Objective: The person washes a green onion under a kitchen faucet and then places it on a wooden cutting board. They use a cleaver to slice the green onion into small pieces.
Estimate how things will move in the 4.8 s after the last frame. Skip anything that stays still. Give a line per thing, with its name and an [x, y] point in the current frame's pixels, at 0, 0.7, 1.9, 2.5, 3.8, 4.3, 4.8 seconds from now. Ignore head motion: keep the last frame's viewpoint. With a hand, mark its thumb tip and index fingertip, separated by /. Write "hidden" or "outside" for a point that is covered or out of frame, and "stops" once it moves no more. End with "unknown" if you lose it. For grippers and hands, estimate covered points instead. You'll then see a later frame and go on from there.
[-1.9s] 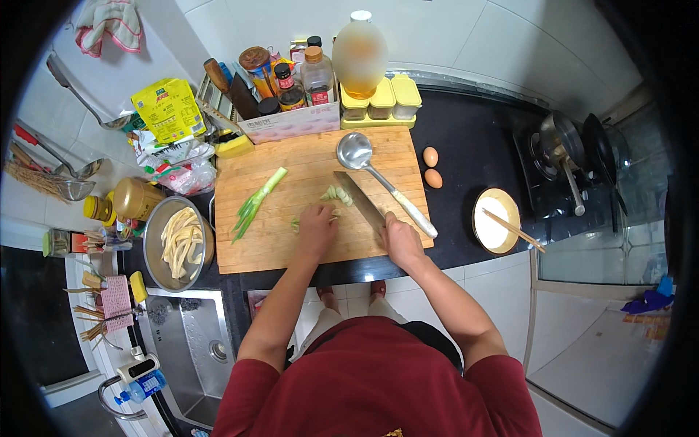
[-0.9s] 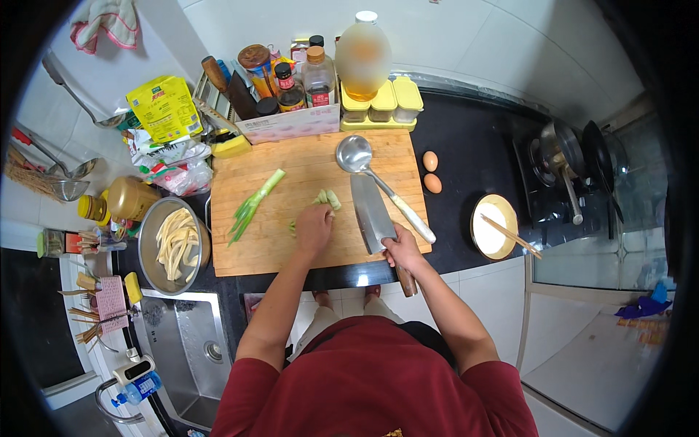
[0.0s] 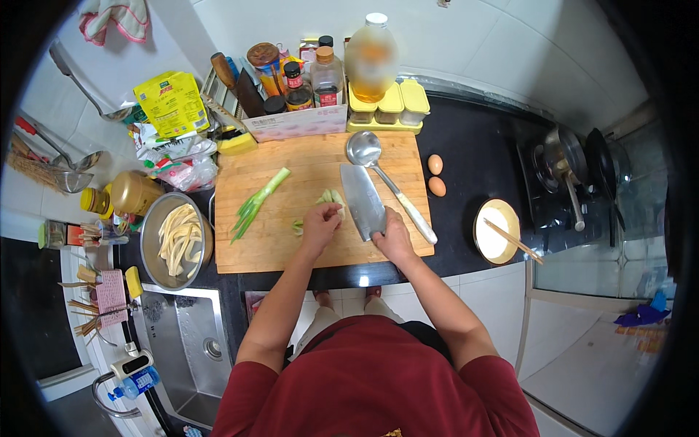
left hand: [338, 216]/[342, 207] [349, 224]/[351, 217] [346, 224]/[347, 218] [346, 224]/[344, 221] [342, 211]/[344, 211] [338, 219]/[338, 219] [330, 216]/[330, 214]
right hand: [378, 231]/[387, 206] [356, 218]/[355, 216] [353, 218]/[353, 216] [347, 224]/[348, 228] [353, 216]/[352, 219] [344, 219]/[341, 220] [333, 215]/[328, 219]

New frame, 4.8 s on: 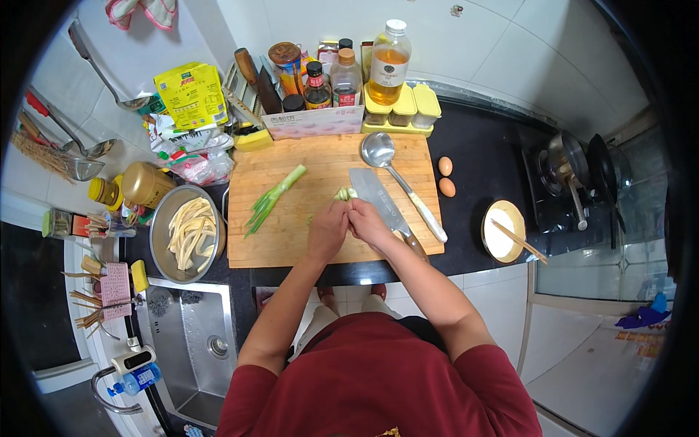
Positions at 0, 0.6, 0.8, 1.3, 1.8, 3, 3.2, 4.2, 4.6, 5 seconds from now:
left hand: [345, 213]/[346, 211] [329, 207]/[328, 202] [342, 213]/[343, 208] [326, 213]/[327, 203] [338, 231]/[338, 224] [337, 225]/[337, 221] [337, 223]/[338, 221] [335, 219]/[335, 213] [337, 216]/[340, 210] [337, 212]/[340, 207]
right hand: [348, 213]/[343, 217] [352, 215]/[350, 211] [349, 216]/[350, 213] [357, 208]/[356, 207] [346, 232]/[349, 231] [341, 221]/[342, 222] [342, 220]/[343, 222] [338, 215]/[340, 220] [344, 214]/[341, 217] [346, 211]/[343, 214]

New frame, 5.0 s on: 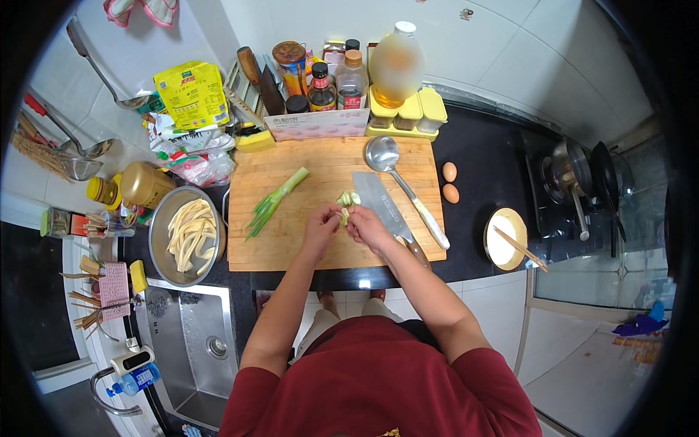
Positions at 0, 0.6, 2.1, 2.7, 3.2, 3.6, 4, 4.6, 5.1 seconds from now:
left hand: [339, 216]/[342, 211] [342, 221]/[341, 217] [323, 212]/[320, 206] [328, 224]/[329, 217] [334, 226]/[334, 216] [338, 230]/[336, 220] [335, 225]/[333, 219] [333, 231]/[334, 224] [338, 228]/[338, 224]
right hand: [348, 215]/[345, 218] [349, 215]/[346, 220] [350, 218]/[347, 214] [353, 219]/[352, 217] [349, 216]/[351, 220] [352, 219]/[350, 221] [350, 223]/[347, 223] [347, 229]/[344, 227] [344, 224]/[344, 225]

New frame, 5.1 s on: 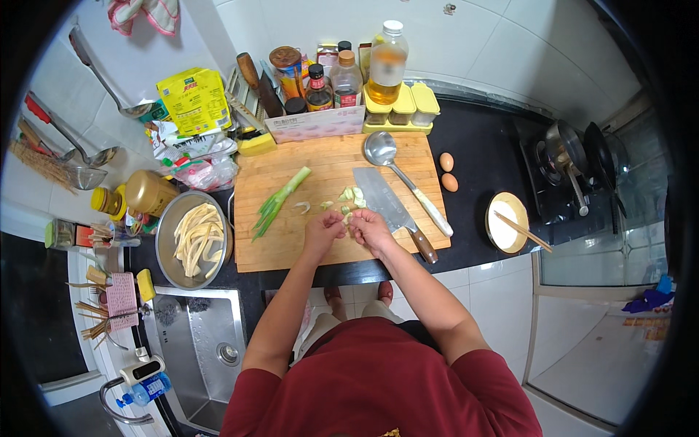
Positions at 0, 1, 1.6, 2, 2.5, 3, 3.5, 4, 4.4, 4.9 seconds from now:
left hand: [343, 223]/[342, 219] [343, 222]/[343, 218] [341, 216]/[341, 215] [334, 209]/[334, 209] [337, 209]/[333, 206] [336, 210]/[330, 208] [327, 212]/[324, 206] [295, 231]/[292, 226] [267, 281]/[265, 279] [269, 307]/[267, 303]
right hand: [349, 218]/[349, 219] [350, 218]/[349, 217] [346, 210]/[344, 216] [348, 212]/[346, 210] [343, 211]/[344, 213] [347, 214]/[347, 214] [362, 208]/[354, 211] [322, 238]/[323, 242] [291, 290]/[291, 293] [268, 290]/[268, 301]

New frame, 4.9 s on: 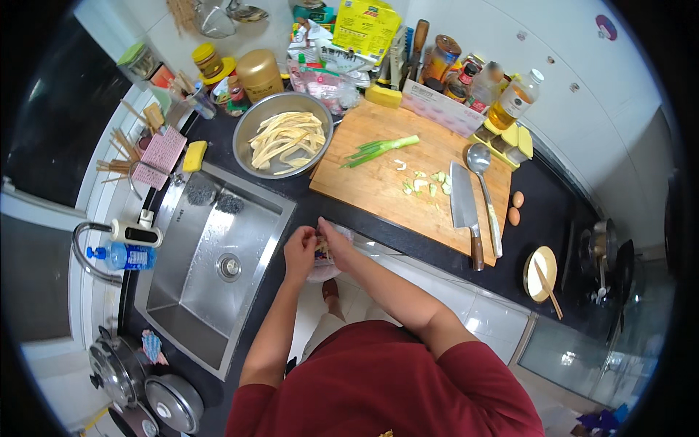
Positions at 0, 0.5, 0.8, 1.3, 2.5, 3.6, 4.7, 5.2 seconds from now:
steel cleaver with wooden handle: [464, 202] [464, 202] [464, 202] [453, 199] [424, 179] [472, 182] [451, 197] [437, 193]
green onion stalk: [379, 147] [379, 147] [379, 147] [377, 145] [376, 151] [384, 178] [403, 190] [404, 190]
pale garlic slices: [427, 184] [427, 184] [427, 184] [427, 184] [434, 184] [444, 183] [447, 177] [447, 177]
left hand: [313, 237]/[313, 232] [325, 235]/[323, 224] [346, 217]/[344, 204] [376, 166]/[379, 155] [368, 161]/[371, 148] [434, 190]/[438, 181] [413, 205]/[421, 200] [418, 205]/[424, 200]
right hand: [318, 222]/[310, 233] [320, 225]/[316, 223] [370, 223]/[375, 215] [463, 224]/[467, 217] [438, 203]/[438, 200] [480, 216]/[482, 214] [472, 227]/[471, 224] [457, 220]/[456, 215]

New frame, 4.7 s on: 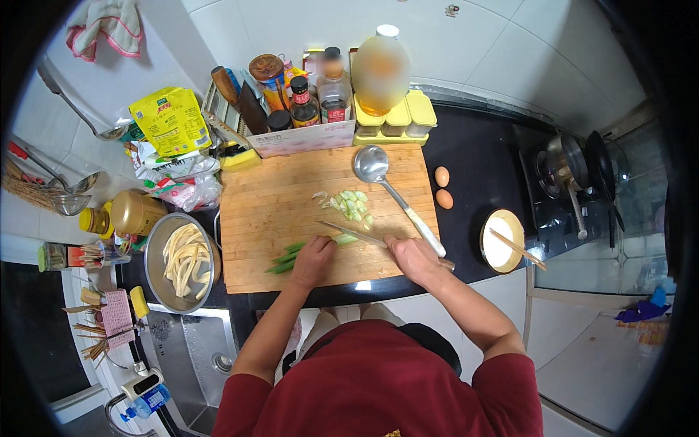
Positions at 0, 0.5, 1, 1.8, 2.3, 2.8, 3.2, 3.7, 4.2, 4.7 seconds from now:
steel cleaver with wooden handle: [358, 235] [345, 234] [348, 236] [346, 232] [341, 243] [339, 243] [340, 245] [335, 234] [321, 240] [345, 247]
green onion stalk: [309, 250] [309, 251] [308, 251] [307, 253] [304, 255] [301, 257] [299, 257] [298, 258] [297, 259] [305, 253]
left hand: [330, 253]/[334, 245] [333, 252]/[338, 243] [334, 250]/[339, 242] [329, 248]/[334, 241] [329, 250]/[333, 244] [326, 250]/[331, 243] [321, 251]/[325, 243] [318, 251]/[323, 244] [315, 254]/[320, 246] [325, 248]/[328, 243]
right hand: [398, 250]/[395, 247] [381, 246]/[378, 239] [386, 254]/[381, 248] [375, 250]/[373, 243] [371, 256]/[368, 250] [370, 261]/[368, 255] [374, 262]/[373, 256] [365, 254]/[365, 249] [355, 256]/[354, 250] [379, 264]/[378, 259]

